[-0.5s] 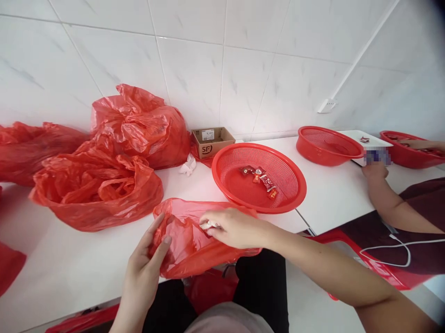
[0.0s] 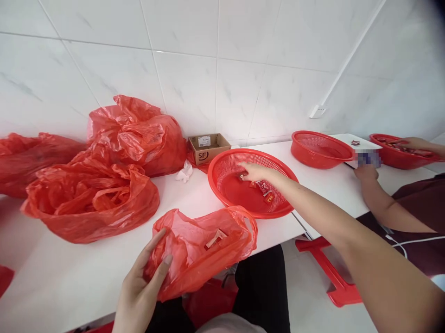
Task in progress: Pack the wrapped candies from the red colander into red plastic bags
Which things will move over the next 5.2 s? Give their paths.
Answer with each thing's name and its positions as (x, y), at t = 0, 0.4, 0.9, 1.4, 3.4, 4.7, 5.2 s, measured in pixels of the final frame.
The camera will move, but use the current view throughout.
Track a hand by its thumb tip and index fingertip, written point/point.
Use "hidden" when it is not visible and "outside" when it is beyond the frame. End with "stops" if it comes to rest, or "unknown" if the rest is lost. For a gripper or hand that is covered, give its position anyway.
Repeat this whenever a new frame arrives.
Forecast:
red plastic bag: (203, 250) (197, 250) (195, 248) (202, 245) (198, 257) (175, 260) (169, 229)
white and red wrapped candy: (216, 240) (212, 241) (206, 239) (209, 238) (214, 241) hidden hidden
dark red wrapped candy: (243, 176) (232, 172) (182, 250) (183, 247) (181, 246) (171, 252) hidden
red patterned wrapped candy: (264, 188) (264, 188) (264, 188) (248, 172) (204, 254) (188, 255) hidden
small red and gold candy: (269, 198) (269, 198) (269, 198) (269, 198) hidden (203, 242) hidden
left hand: (171, 252)/(163, 232) (163, 251)/(154, 231) (164, 255)/(152, 230) (171, 251)/(163, 224) (158, 265)/(151, 239) (114, 266)/(115, 262) (79, 198)/(85, 179)
right hand: (242, 178)/(236, 165) (229, 179)/(226, 177) (240, 184)/(238, 172) (241, 180)/(241, 179) unknown

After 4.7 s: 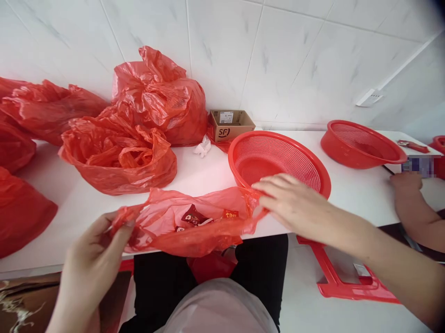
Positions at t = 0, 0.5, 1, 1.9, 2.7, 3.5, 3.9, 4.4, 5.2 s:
red plastic bag: (191, 225) (203, 192) (220, 213) (215, 207) (213, 230) (215, 201) (194, 212) (189, 206) (198, 208)
left hand: (138, 218)/(138, 214) (112, 134)/(118, 112) (236, 158)/(231, 167) (202, 163)/(221, 153) (227, 181)/(218, 198) (204, 188)/(200, 183) (198, 174)/(203, 173) (181, 180)/(193, 174) (197, 182)/(192, 189)
right hand: (268, 207)/(263, 209) (288, 131)/(276, 133) (213, 145)/(186, 122) (223, 168)/(210, 167) (202, 152)/(203, 160) (216, 183)/(211, 172) (207, 179)/(205, 176) (205, 179)/(203, 180) (204, 197)/(203, 172)

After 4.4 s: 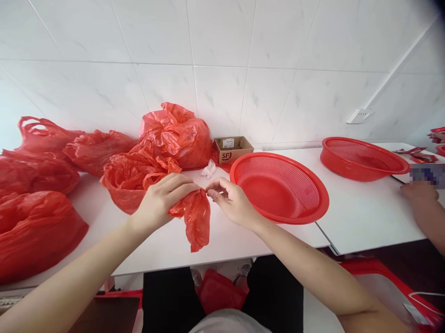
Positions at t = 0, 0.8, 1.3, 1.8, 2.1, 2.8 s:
red plastic bag: (196, 216) (203, 220) (217, 225) (211, 218) (213, 234) (203, 231)
left hand: (191, 196)/(200, 191) (203, 197)/(199, 204) (204, 197)/(195, 202) (207, 215)/(209, 210) (208, 209)/(207, 206) (207, 202)/(209, 201)
right hand: (208, 195)/(207, 196) (208, 210)/(207, 190) (218, 198)/(217, 208) (223, 205)/(220, 198) (216, 210)/(219, 209) (216, 206)/(214, 202)

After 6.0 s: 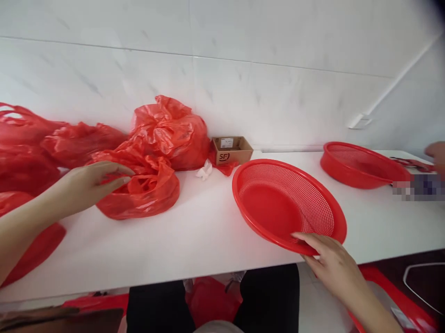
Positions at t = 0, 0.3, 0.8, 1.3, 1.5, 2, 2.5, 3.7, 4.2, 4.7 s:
red plastic bag: hidden hidden hidden hidden hidden hidden hidden hidden (71, 107) (202, 237)
red plastic colander: (289, 205) (352, 220) (358, 173) stops
red plastic colander: (363, 166) (363, 166) (363, 166) (367, 161) (372, 158) (382, 132) (294, 211) (286, 192) stops
red candy with gold lettering: hidden hidden hidden hidden hidden hidden (304, 219) (295, 203) stops
red wrapped candy: hidden hidden hidden hidden hidden hidden (262, 194) (267, 178) stops
red candy with round white label: hidden hidden hidden hidden hidden hidden (288, 215) (278, 192) stops
red candy with white label: hidden hidden hidden hidden hidden hidden (280, 198) (282, 183) stops
right hand: (306, 248)/(293, 235) (333, 246)/(329, 239) (368, 175)/(368, 173) (357, 170)/(362, 172) (368, 162)/(378, 161) (423, 162)/(429, 160) (342, 241)/(340, 232) (154, 243)/(145, 217) (131, 229)/(132, 208) (207, 218)/(205, 211)

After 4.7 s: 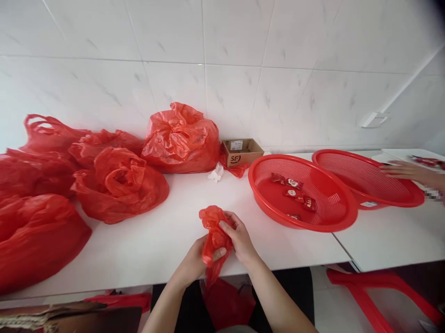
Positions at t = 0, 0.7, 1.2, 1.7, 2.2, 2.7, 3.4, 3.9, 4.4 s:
red plastic bag: (216, 239) (217, 229) (214, 235) (207, 243) (223, 239) (211, 227) (213, 226) (205, 233) hidden
left hand: (226, 249)/(221, 244) (158, 226)/(164, 237) (173, 233)/(174, 246) (177, 244)/(171, 237) (212, 233)/(214, 239) (179, 211)/(183, 200) (220, 247)/(216, 260) unknown
right hand: (225, 218)/(222, 212) (259, 222)/(259, 216) (235, 246)/(225, 239) (257, 242)/(246, 232) (265, 255)/(252, 242) (248, 253)/(251, 257) (237, 223)/(234, 207) unknown

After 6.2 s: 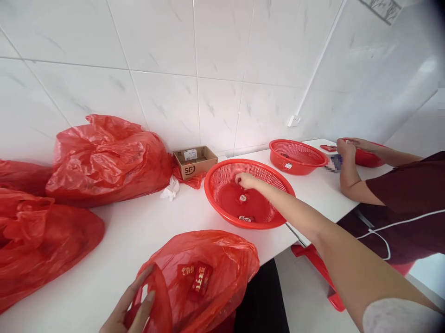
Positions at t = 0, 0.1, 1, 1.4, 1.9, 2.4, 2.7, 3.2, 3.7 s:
red plastic bag: hidden (196, 283) (190, 288) (175, 251) (152, 272) (150, 277) (155, 272) (149, 276) (131, 276)
red plastic colander: (249, 193) (249, 193) (249, 193) (249, 193) (249, 193) (251, 204) (252, 202) (255, 212) (255, 212)
red wrapped candy: (238, 179) (234, 176) (184, 269) (168, 240) hidden hidden hidden hidden hidden
dark red and white candy: (246, 218) (246, 218) (236, 201) (232, 194) (137, 314) (153, 298) (154, 300) (151, 305) hidden

